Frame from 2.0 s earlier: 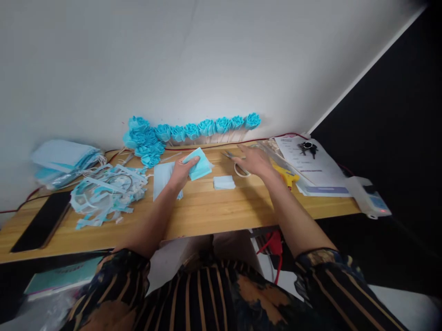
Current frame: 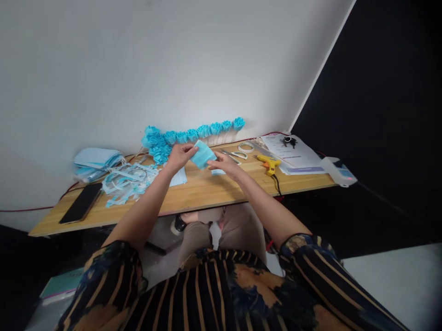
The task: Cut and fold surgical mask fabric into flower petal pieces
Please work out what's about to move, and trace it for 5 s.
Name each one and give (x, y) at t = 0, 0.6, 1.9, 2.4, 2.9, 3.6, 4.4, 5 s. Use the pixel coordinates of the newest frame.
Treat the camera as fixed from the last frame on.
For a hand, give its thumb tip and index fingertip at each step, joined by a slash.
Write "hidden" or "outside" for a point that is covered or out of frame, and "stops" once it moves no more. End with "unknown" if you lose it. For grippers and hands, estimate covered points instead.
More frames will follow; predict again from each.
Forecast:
blue mask fabric piece: (202, 154) (210, 155) (201, 158) (215, 153) (209, 159) (204, 155) (199, 155) (204, 161)
right hand: (207, 162)/(206, 158) (218, 153)/(223, 156) (210, 155)/(205, 155) (216, 146)/(219, 153) (212, 150)/(209, 152) (207, 154)/(203, 153) (203, 160)/(200, 162) (204, 157)/(202, 158)

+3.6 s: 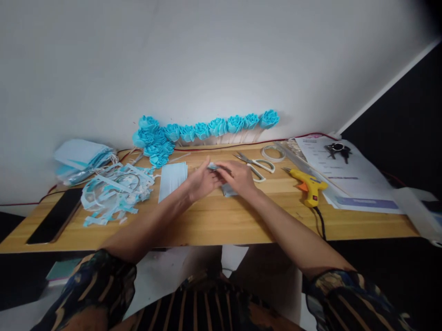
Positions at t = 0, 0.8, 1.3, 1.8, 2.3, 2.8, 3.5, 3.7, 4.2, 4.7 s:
blue mask fabric piece: (213, 167) (205, 166) (212, 177) (216, 169) (217, 170) (214, 169) (221, 161) (221, 162) (221, 167) (220, 167)
left hand: (213, 156)/(225, 165) (211, 162)/(210, 168) (219, 178)/(212, 182) (211, 159)/(216, 164) (215, 167)/(214, 170) (222, 173)/(217, 172) (213, 164)/(209, 157) (214, 167)/(213, 162) (219, 176)/(212, 180) (220, 174)/(202, 180)
right hand: (218, 168)/(211, 165) (210, 176)/(207, 177) (212, 172)/(209, 172) (220, 164)/(217, 162) (219, 165)/(217, 161) (220, 165)/(220, 169) (228, 158)/(227, 161) (227, 159)/(226, 162) (226, 161)/(225, 163) (225, 162)/(224, 164)

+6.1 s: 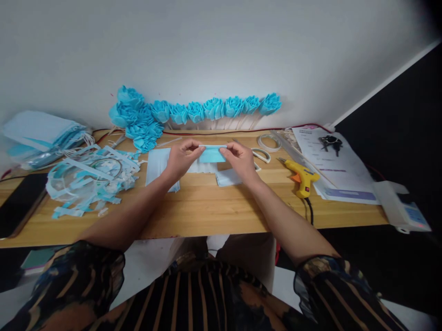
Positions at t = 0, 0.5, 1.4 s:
left hand: (204, 148)/(202, 150) (204, 147)/(202, 150) (212, 156)/(211, 157)
right hand: (220, 148)/(222, 153) (220, 149)/(222, 153) (213, 161)/(212, 141)

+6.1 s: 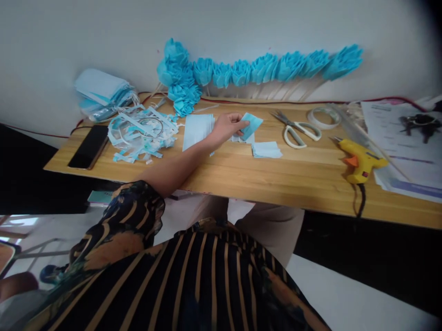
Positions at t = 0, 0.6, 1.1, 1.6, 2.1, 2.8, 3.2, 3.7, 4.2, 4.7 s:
blue mask fabric piece: (250, 125) (250, 121) (241, 107) (230, 99) (226, 97) (232, 100) (235, 102) stops
white-handled scissors: (296, 128) (296, 128) (299, 121) (275, 120) (270, 123) (266, 125) (266, 123) (268, 119) stops
left hand: (252, 123)/(246, 126) (254, 116)/(247, 119) (244, 102)/(241, 104) (228, 99)/(228, 98) (225, 95)/(222, 96) (230, 100)/(231, 98) (234, 102)/(234, 100) stops

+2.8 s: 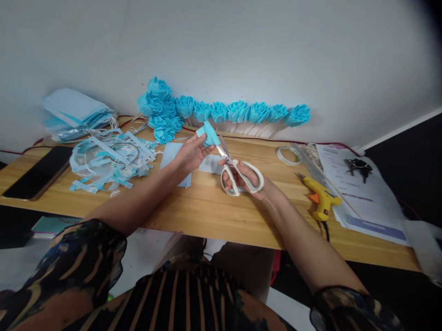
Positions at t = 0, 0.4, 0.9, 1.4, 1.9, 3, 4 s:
right hand: (238, 161)/(220, 165) (238, 159)/(220, 164) (242, 156)/(222, 163) (243, 150)/(220, 158) (244, 149)/(220, 158) (241, 153)/(220, 161) (231, 159)/(217, 161)

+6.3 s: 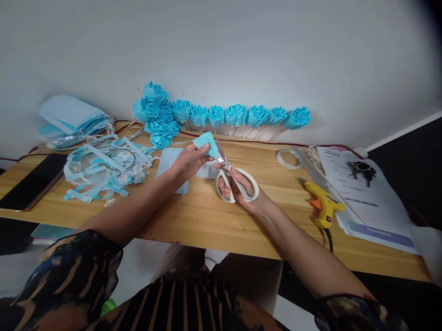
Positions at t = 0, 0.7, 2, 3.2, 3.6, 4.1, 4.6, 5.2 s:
right hand: (230, 167)/(214, 167) (236, 161)/(214, 165) (237, 164)/(219, 166) (237, 164)/(218, 164) (234, 165)/(218, 166) (238, 163)/(220, 164) (240, 163)/(222, 165) (234, 166)/(220, 170)

